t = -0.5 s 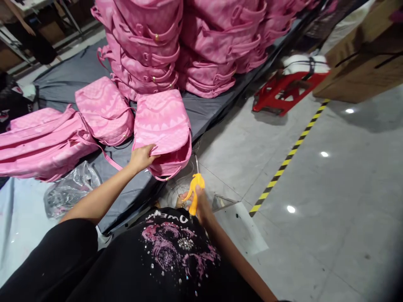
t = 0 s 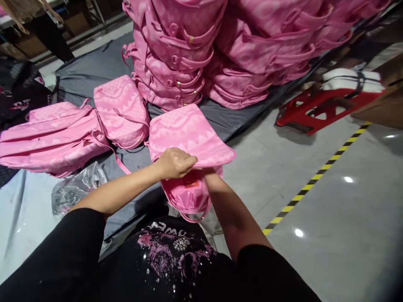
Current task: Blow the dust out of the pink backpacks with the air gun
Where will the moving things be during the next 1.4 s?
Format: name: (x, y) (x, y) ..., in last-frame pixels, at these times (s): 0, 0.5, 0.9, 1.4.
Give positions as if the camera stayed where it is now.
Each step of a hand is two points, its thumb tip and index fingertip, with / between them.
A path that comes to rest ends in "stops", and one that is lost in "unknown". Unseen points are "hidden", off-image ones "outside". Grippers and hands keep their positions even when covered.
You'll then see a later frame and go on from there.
yellow air gun: (184, 190) (162, 167) (203, 145) hidden
pink patterned backpack: (187, 155) (170, 146) (165, 141) (169, 138)
left hand: (191, 164)/(190, 164) (172, 129)/(173, 131) (173, 122)/(171, 124) (177, 123)/(177, 123)

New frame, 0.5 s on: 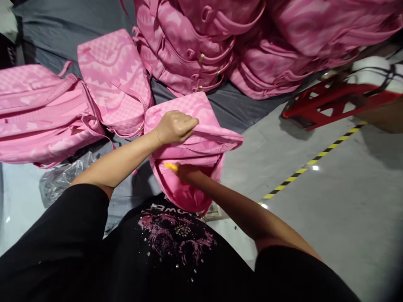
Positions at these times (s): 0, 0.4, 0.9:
yellow air gun: (171, 167) (223, 146) hidden
pink patterned backpack: (189, 149) (182, 143) (187, 138)
left hand: (195, 129)/(193, 129) (199, 120)/(192, 120) (202, 120)/(200, 118)
right hand: (176, 172)/(179, 170) (221, 155)/(228, 155) unknown

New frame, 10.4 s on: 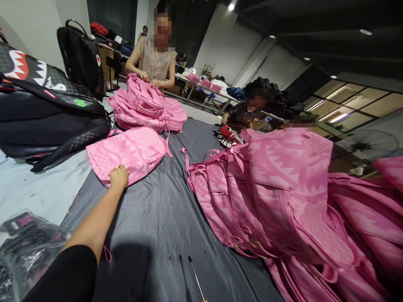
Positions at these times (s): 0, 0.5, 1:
clear plastic bag: (28, 256) (28, 256) (56, 256)
left hand: (130, 173)/(120, 167) (105, 192)/(90, 180) (84, 289)/(58, 270)

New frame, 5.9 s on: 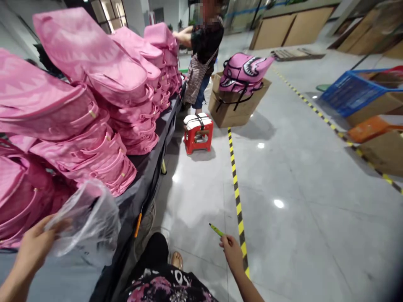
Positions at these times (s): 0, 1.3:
clear plastic bag: (87, 223) (202, 112)
left hand: (72, 212)/(74, 209) (204, 101)/(202, 106)
right hand: (222, 234)/(221, 236) (204, 111)/(203, 112)

